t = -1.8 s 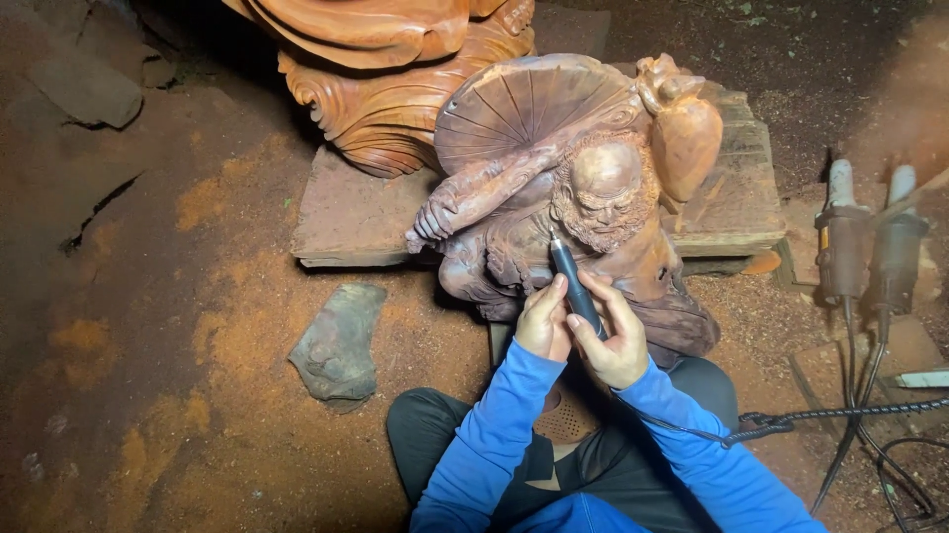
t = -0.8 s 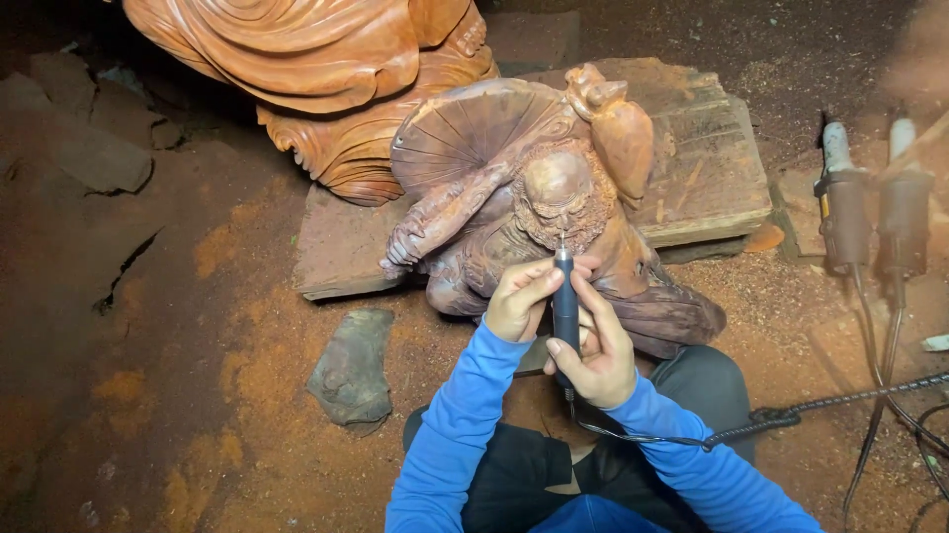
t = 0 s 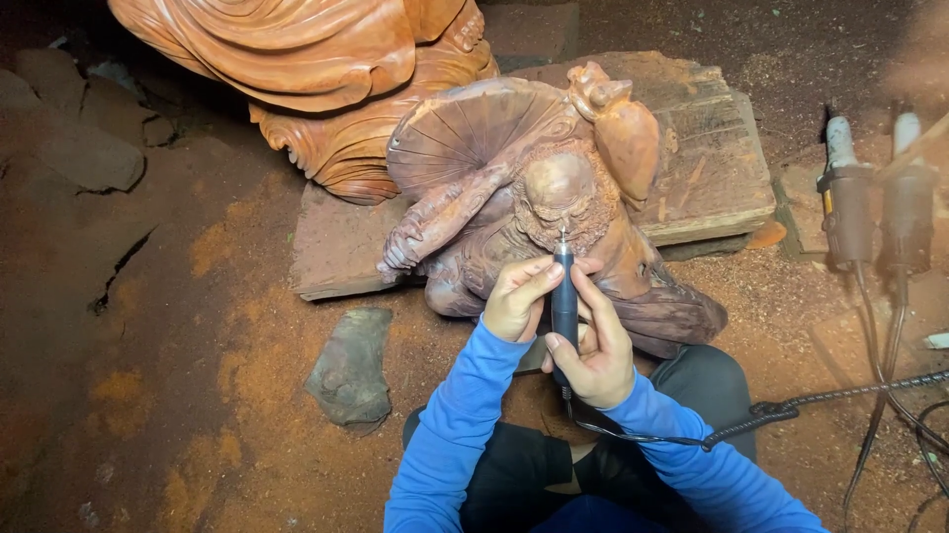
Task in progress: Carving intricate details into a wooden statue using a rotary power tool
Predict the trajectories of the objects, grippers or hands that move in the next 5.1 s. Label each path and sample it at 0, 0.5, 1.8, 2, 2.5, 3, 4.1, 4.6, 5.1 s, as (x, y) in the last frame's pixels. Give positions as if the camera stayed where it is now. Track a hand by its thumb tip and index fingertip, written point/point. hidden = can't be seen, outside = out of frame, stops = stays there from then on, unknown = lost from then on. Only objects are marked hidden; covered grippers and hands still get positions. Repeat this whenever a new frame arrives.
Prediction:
dark blue pen-style rotary carving tool: (564, 314) (587, 318) (605, 313) (613, 332) (597, 308) (601, 304) (610, 304) (607, 304) (629, 294)
left hand: (567, 266)/(586, 257) (575, 271)/(595, 264) (593, 267)/(607, 261) (600, 285)/(625, 284) (578, 259)/(601, 251) (586, 258)/(607, 248) (592, 258)/(610, 249) (593, 260)/(611, 251) (601, 256)/(621, 243)
right hand: (550, 336)/(578, 270) (579, 343)/(590, 271) (601, 337)/(603, 264) (610, 346)/(620, 284) (595, 313)/(592, 251) (602, 311)/(599, 251) (608, 311)/(603, 252) (607, 310)/(601, 253) (624, 305)/(618, 250)

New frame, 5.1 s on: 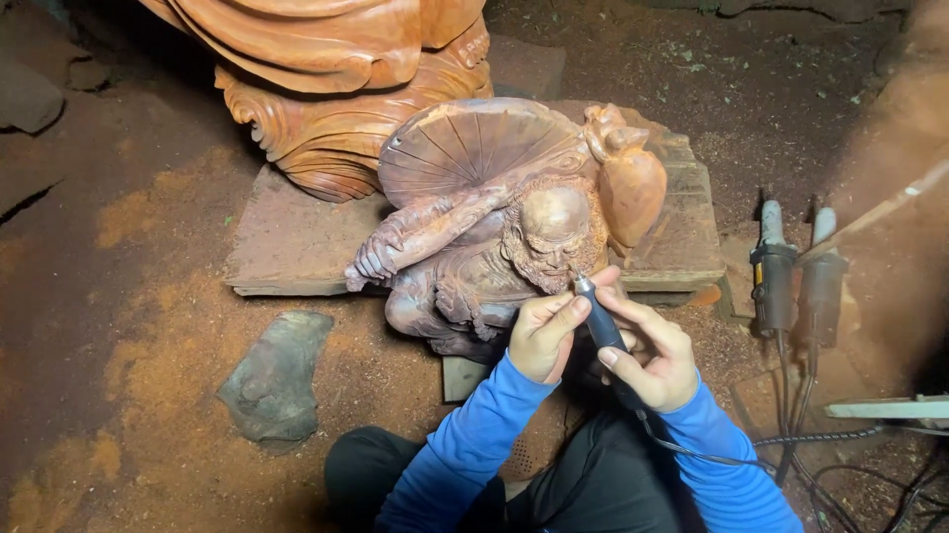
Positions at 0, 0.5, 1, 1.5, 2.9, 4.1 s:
dark blue pen-style rotary carving tool: (609, 341) (605, 335) (606, 335) (570, 352) (549, 337) (650, 409)
left hand: (589, 298)/(609, 288) (587, 294)/(607, 284) (590, 295)/(608, 286) (562, 316)/(581, 314) (554, 305)/(557, 338) (604, 371)/(625, 361)
right hand: (601, 350)/(603, 294) (598, 344)/(599, 290) (600, 347)/(601, 290) (564, 369)/(581, 318) (544, 347)/(565, 297) (682, 460)/(665, 394)

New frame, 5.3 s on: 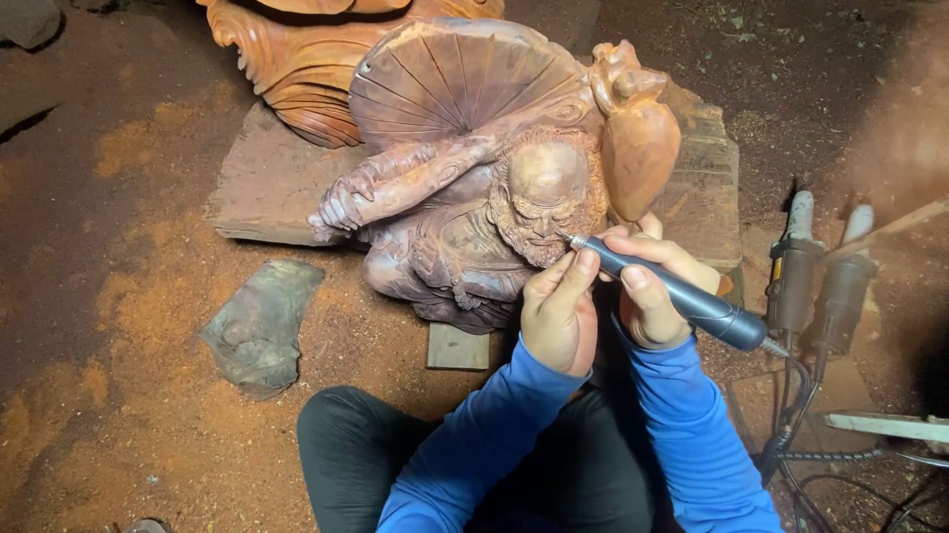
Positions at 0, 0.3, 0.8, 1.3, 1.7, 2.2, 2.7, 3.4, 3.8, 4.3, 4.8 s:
dark blue pen-style rotary carving tool: (672, 292) (672, 294) (674, 297) (672, 294) (671, 292) (674, 287) (682, 278) (688, 272) (689, 265) (529, 401) (438, 331)
left hand: (599, 243)/(617, 243) (602, 241)/(619, 241) (603, 248)/(617, 250) (604, 243)/(621, 241) (604, 240)/(620, 239) (604, 242)/(619, 244) (604, 240)/(616, 236) (606, 239)/(619, 237) (604, 237)/(617, 235) (524, 332)/(547, 342) (485, 308)/(497, 309)
right hand: (626, 270)/(609, 243) (627, 273)/(610, 242) (634, 276)/(616, 244) (631, 273)/(614, 241) (633, 274)/(614, 243) (636, 269)/(614, 241) (644, 265)/(623, 233) (645, 256)/(621, 228) (645, 255)/(622, 227) (536, 426)/(535, 356) (401, 361)/(412, 320)

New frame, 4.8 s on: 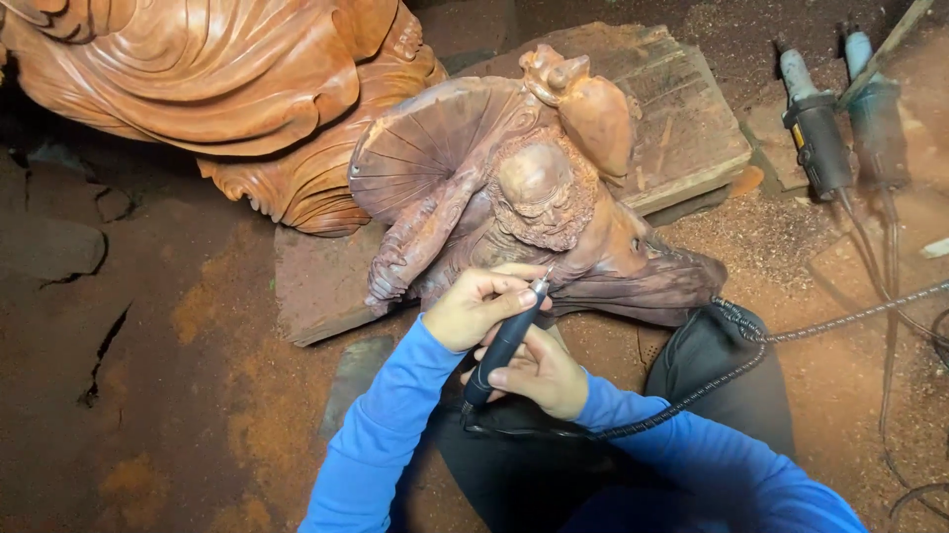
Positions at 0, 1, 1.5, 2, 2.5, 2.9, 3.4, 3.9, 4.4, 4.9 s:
dark blue pen-style rotary carving tool: (506, 341) (487, 305) (486, 302) (486, 304) (486, 304) (487, 305) stops
left hand: (534, 304)/(545, 300) (523, 255)/(532, 267) (524, 253)/(533, 264) (525, 254)/(534, 266) (523, 254)/(533, 266) (524, 256)/(533, 267) (525, 257)/(534, 267) (525, 266)/(533, 274) (528, 256)/(534, 267) (528, 255)/(535, 266)
right hand: (488, 378)/(481, 342) (467, 332)/(461, 308) (466, 326)/(462, 304) (466, 328)/(462, 307) (467, 327)/(462, 306) (468, 329)/(463, 307) (469, 332)/(463, 308) (468, 340)/(463, 318) (473, 335)/(467, 312) (476, 334)/(466, 309)

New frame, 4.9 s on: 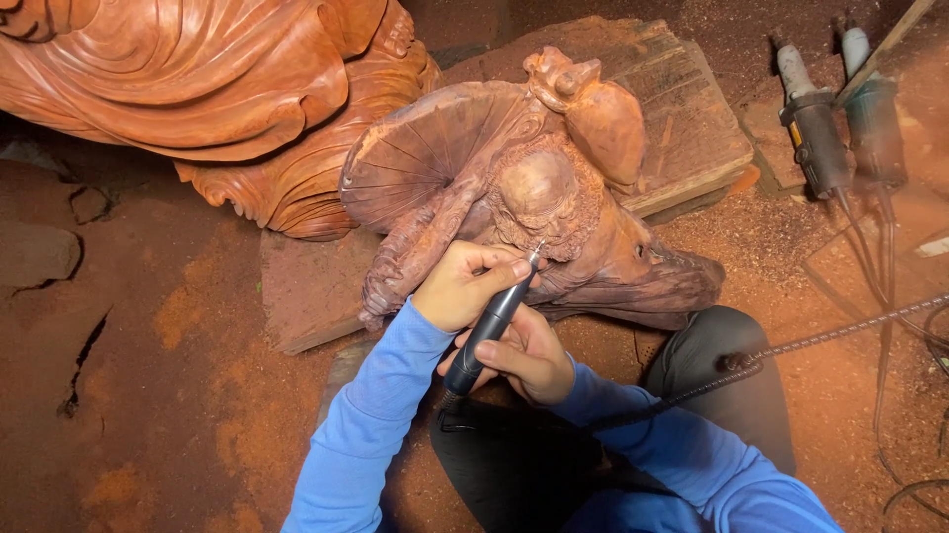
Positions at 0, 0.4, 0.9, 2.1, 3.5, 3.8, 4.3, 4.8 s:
dark blue pen-style rotary carving tool: (491, 327) (495, 342) (594, 394) (599, 339) (595, 339) (591, 339) (587, 341) (598, 347)
left hand: (532, 267)/(538, 278) (527, 291)/(538, 298) (562, 338)/(580, 335) (568, 267)/(585, 259) (562, 274)/(584, 270) (560, 273)/(588, 267) (555, 273)/(587, 268) (564, 283)/(594, 276)
right hand: (476, 351)/(465, 323) (477, 378)/(468, 347) (631, 413)/(622, 393) (563, 325)/(570, 288) stops

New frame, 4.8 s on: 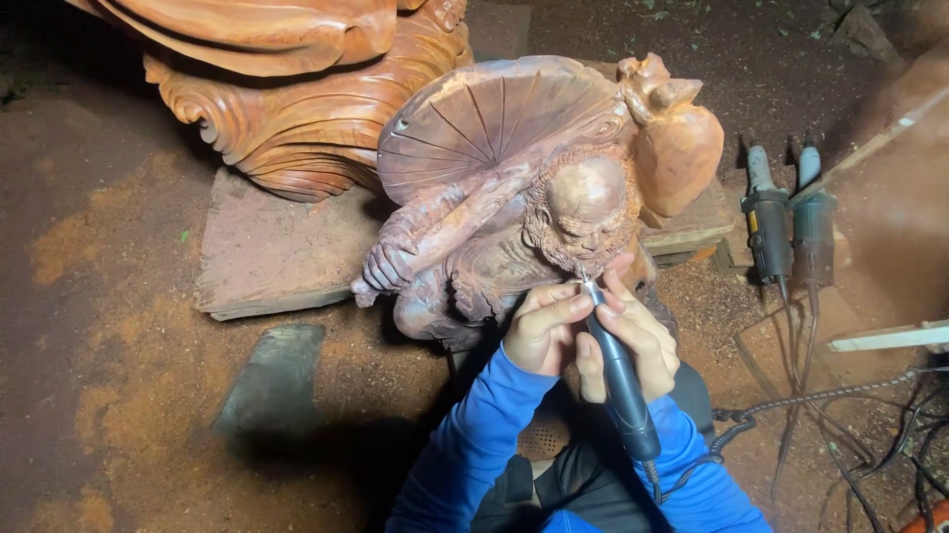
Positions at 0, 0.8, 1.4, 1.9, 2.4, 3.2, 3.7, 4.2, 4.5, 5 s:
dark blue pen-style rotary carving tool: (618, 370) (609, 362) (619, 364) (627, 365) (611, 359) (615, 362) (612, 355) (619, 356) (647, 367) (653, 369)
left hand: (598, 297)/(627, 296) (593, 284)/(623, 285) (601, 287)/(624, 287) (610, 294)/(636, 295) (585, 293)/(611, 294) (602, 289)/(626, 286) (589, 291)/(616, 287) (597, 288)/(625, 284) (615, 309)/(640, 299) (602, 297)/(631, 290)
right hand: (584, 336)/(600, 310) (580, 320)/(597, 302) (585, 323)/(606, 303) (591, 320)/(610, 304) (576, 325)/(590, 296) (584, 329)/(601, 300) (576, 328)/(592, 298) (586, 331)/(601, 302) (613, 348)/(627, 309) (620, 335)/(622, 299)

